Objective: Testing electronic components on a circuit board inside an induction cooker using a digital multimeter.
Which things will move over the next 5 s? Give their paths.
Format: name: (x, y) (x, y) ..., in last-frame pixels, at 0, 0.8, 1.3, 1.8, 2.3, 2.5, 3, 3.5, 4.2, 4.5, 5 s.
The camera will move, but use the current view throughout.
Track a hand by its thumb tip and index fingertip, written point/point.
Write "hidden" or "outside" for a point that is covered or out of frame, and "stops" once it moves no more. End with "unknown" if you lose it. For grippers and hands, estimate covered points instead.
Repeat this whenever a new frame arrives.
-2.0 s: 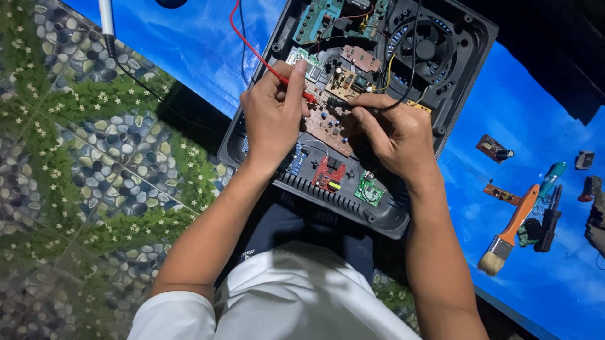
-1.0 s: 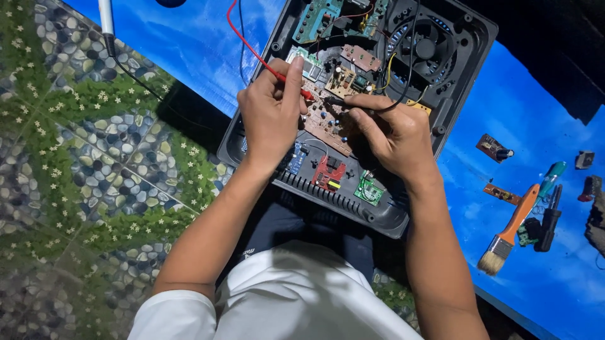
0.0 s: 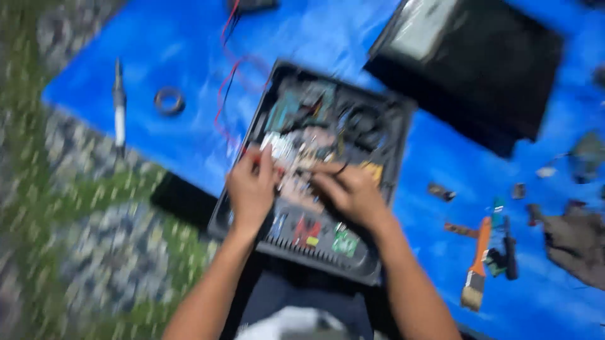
red multimeter probe: (267, 162) (247, 217) (249, 206) (252, 196) (252, 150) (261, 151) (281, 160) (284, 157) stops
black multimeter probe: (317, 173) (292, 223) (294, 213) (300, 206) (343, 175) (351, 175) (345, 173) (344, 174) (347, 170) stops
left hand: (273, 152)/(274, 168) (248, 207)/(255, 216) (250, 194)/(256, 202) (253, 185)/(261, 191) (253, 131)/(263, 151) (264, 134)/(271, 154) (285, 142)/(292, 162) (289, 140)/(294, 158) stops
right hand: (318, 179)/(317, 171) (295, 228)/(287, 223) (297, 217)/(291, 212) (302, 209)/(295, 205) (339, 181)/(345, 204) (351, 178)/(348, 189) (345, 177)/(344, 181) (343, 177)/(348, 188) (351, 174)/(346, 172) (350, 173)/(345, 174) (351, 172)/(349, 177)

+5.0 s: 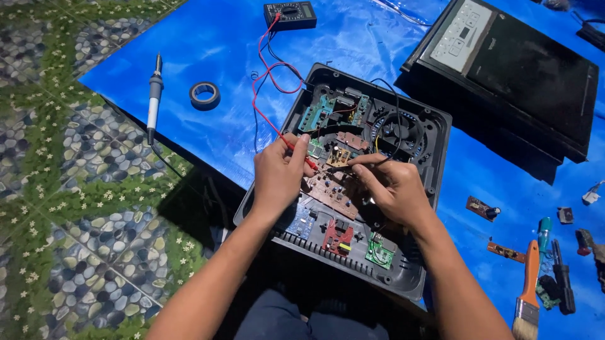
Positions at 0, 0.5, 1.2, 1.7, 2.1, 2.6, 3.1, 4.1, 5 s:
right hand: (358, 167)/(356, 175) (357, 168)/(365, 187) (356, 170)/(358, 183) (355, 170)/(353, 174) (355, 170)/(359, 182) (355, 170)/(356, 182) (355, 170)/(354, 176) (353, 173)/(346, 167) (352, 175)/(345, 167)

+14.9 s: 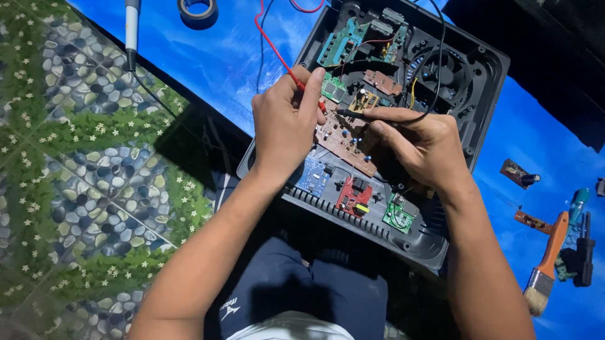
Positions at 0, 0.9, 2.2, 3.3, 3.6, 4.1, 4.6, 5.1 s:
red multimeter probe: (311, 95) (309, 96) (305, 97) (292, 89) (269, 104) (272, 103) stops
black multimeter probe: (369, 116) (368, 117) (362, 111) (358, 108) (357, 107) (353, 101) (333, 100) (332, 105)
left hand: (321, 71)/(323, 104) (318, 71)/(321, 102) (315, 78)/(316, 95) (301, 65)/(306, 96) (280, 81)/(284, 113) stops
right hand: (376, 124)/(368, 110) (376, 124)/(368, 109) (372, 118)/(363, 106) (363, 115)/(353, 104) (363, 116)/(352, 103) (364, 103)/(353, 96) (337, 102)/(338, 110) (338, 104)/(334, 105)

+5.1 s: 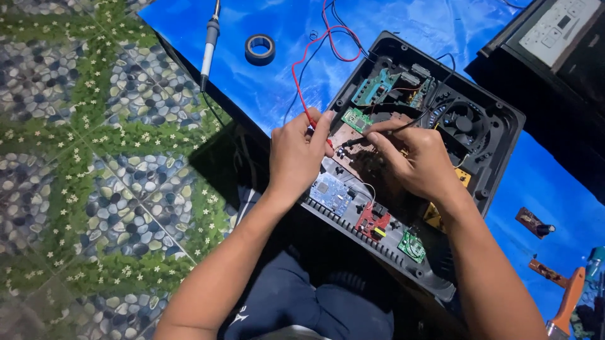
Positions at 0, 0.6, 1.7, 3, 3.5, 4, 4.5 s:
right hand: (374, 138)/(370, 139) (373, 139)/(378, 150) (374, 137)/(381, 152) (375, 138)/(378, 147) (377, 135)/(382, 149) (377, 135)/(386, 155) (378, 135)/(389, 156)

